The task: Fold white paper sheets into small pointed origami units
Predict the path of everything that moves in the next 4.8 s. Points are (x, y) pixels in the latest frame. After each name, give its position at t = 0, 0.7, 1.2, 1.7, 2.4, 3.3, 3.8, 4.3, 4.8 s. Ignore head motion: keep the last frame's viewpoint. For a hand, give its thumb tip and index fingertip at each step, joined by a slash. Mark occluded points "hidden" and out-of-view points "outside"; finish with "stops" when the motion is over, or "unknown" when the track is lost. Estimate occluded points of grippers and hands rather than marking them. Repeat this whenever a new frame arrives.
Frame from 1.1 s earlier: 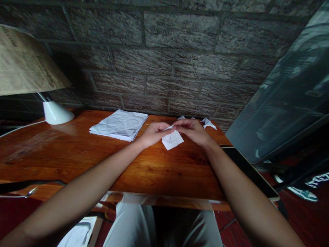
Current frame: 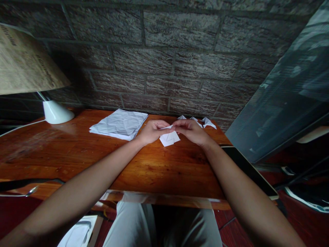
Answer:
partly folded white origami paper: (170, 137) (168, 120) (170, 120) (171, 116) stops
left hand: (175, 130)/(172, 130) (169, 125)/(168, 127) (172, 130)/(172, 130) stops
right hand: (172, 128)/(171, 129) (174, 119)/(173, 117) (174, 125)/(174, 121) (174, 122)/(176, 121) stops

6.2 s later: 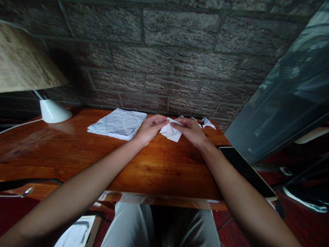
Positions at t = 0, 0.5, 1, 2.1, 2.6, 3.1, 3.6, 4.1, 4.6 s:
partly folded white origami paper: (171, 130) (171, 131) (170, 132) (170, 134) (169, 135) (172, 124) (170, 122) (169, 123) (165, 120)
left hand: (170, 121)/(168, 120) (169, 120)/(170, 120) (169, 121)/(169, 120) (171, 125)/(170, 124) (169, 122)/(169, 122) (173, 130)/(173, 124) (172, 127)/(171, 120) (170, 125)/(168, 115) (167, 122)/(165, 117)
right hand: (170, 124)/(169, 123) (169, 125)/(169, 124) (169, 126)/(168, 125) (167, 130)/(167, 129) (166, 130)/(166, 129) (171, 122)/(173, 119) (170, 125)/(172, 120) (170, 124)/(171, 121) (172, 126)/(173, 114)

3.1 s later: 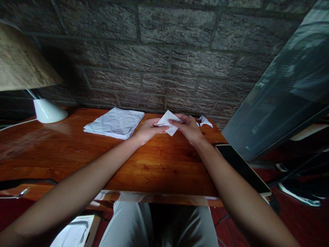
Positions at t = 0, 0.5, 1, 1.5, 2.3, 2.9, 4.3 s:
partly folded white origami paper: (169, 122) (167, 120) (166, 121) (162, 119) (162, 120) (161, 119) (165, 115)
left hand: (170, 128)/(171, 123) (168, 125)/(168, 118) (167, 124)/(165, 113) (164, 121)/(162, 116) stops
right hand: (168, 121)/(170, 117) (167, 123)/(169, 119) (167, 122)/(168, 120) (169, 124)/(170, 113) (165, 130)/(165, 127) (164, 129)/(164, 125) (167, 122)/(168, 122)

